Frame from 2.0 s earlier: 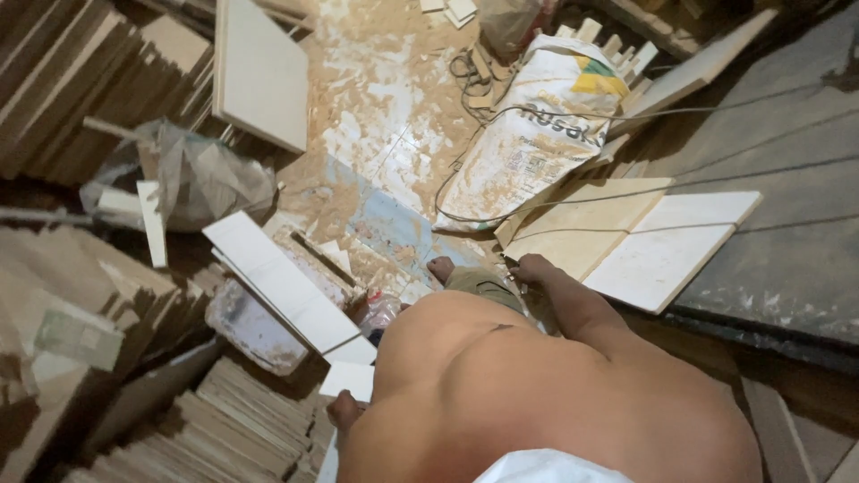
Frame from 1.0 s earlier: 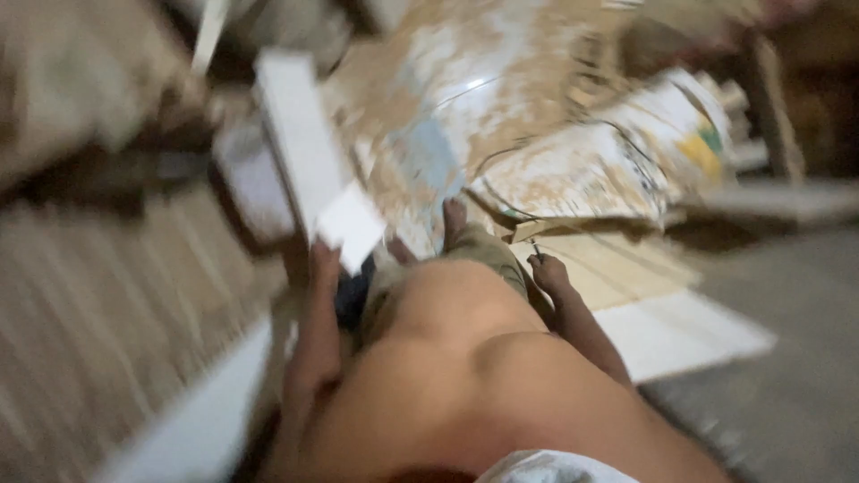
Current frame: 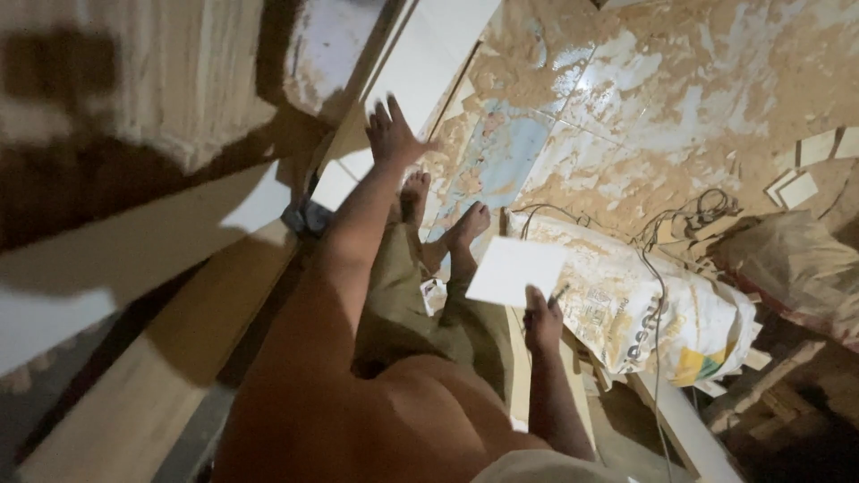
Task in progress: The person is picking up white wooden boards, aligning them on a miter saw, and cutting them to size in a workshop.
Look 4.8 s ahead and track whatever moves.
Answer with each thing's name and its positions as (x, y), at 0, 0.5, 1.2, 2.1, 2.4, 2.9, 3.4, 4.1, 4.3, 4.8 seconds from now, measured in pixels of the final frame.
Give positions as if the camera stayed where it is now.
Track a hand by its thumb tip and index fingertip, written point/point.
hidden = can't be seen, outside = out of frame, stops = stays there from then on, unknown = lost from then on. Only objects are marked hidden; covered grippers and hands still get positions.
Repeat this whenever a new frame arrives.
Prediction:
small white angled board: (517, 272) (538, 328) (673, 342) outside outside outside outside outside outside outside
long white board with pencil marks: (429, 56) (435, 57) (635, 178) outside outside outside outside outside outside outside
dark pencil: (554, 299) (555, 366) (672, 378) outside outside outside outside outside outside outside
left hand: (442, 142)/(390, 94) (446, 106)/(396, 46) (595, 225)/(589, 115) outside outside outside outside outside outside outside
right hand: (534, 286)/(529, 292) (553, 347)/(545, 348) (685, 362)/(665, 365) outside outside outside outside outside outside outside

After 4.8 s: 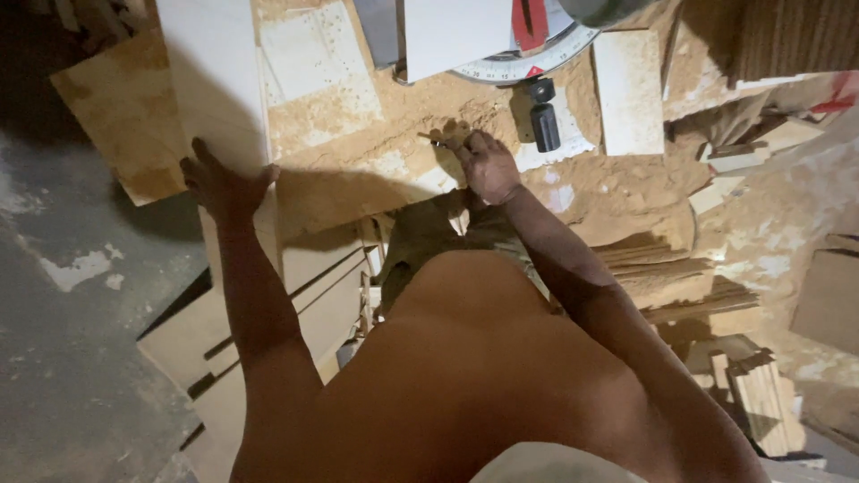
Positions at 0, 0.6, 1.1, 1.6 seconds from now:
small white angled board: (456, 35) (456, 35) (465, 38) (474, 41)
long white board with pencil marks: (223, 121) (190, 115) stops
dark pencil: (444, 144) (460, 135) stops
left hand: (277, 171)/(195, 144) (290, 103)/(212, 69) unknown
right hand: (461, 150)/(451, 135) (533, 125)/(555, 107) (532, 120)/(562, 94) (544, 96)/(537, 106)

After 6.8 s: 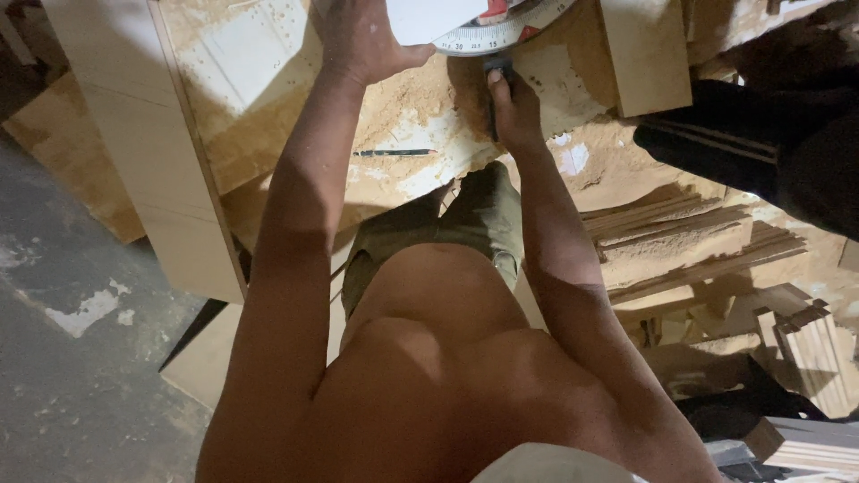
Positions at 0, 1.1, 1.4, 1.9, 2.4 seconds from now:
small white angled board: (432, 19) (421, 8) (418, 5) (417, 6) (430, 3)

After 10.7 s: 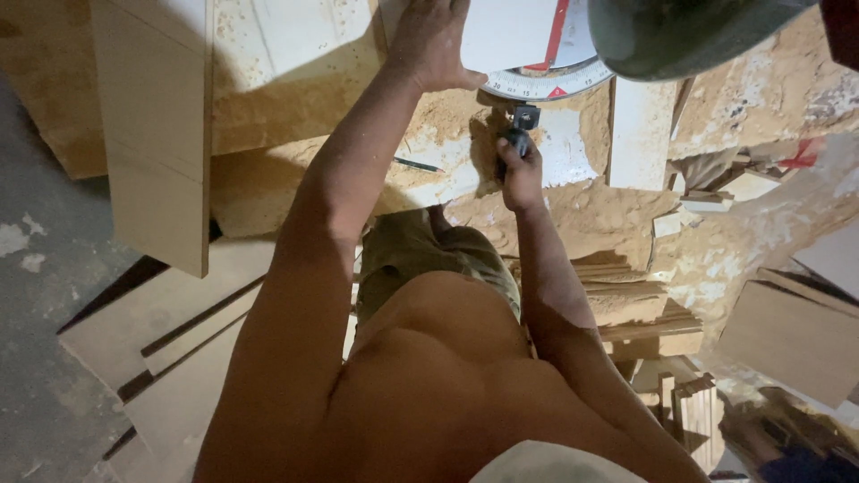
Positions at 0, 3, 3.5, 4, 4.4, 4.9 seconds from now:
miter saw with green guard and red handle: (584, 54) (601, 49) (609, 49) (612, 51) (629, 48) (624, 45)
right hand: (499, 138)/(511, 146) (709, 83)/(750, 40) (735, 80)/(772, 81) (723, 96)/(767, 89) (717, 98)/(777, 65) (718, 99)/(777, 54)

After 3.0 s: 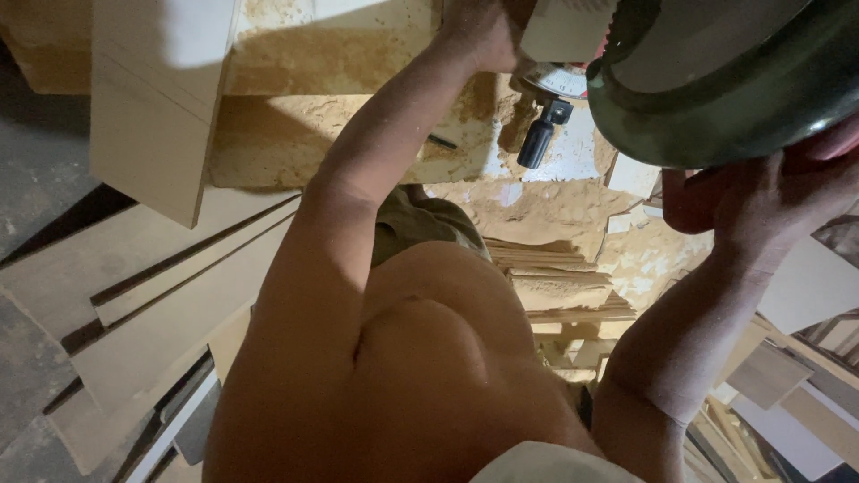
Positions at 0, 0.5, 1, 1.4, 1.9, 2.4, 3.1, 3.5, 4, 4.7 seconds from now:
miter saw with green guard and red handle: (685, 81) (686, 80) (686, 82) (700, 82) (695, 78) (703, 82) (710, 92) (711, 99) (699, 101) (688, 72)
right hand: (775, 134)/(826, 107) (792, 134)/(827, 143) (776, 144)/(817, 148) (768, 145)/(824, 127) (766, 145)/(828, 118) (773, 157)/(819, 119) (792, 146)/(848, 109) (790, 146)/(831, 129) (747, 151)/(791, 129) (714, 162)/(759, 129)

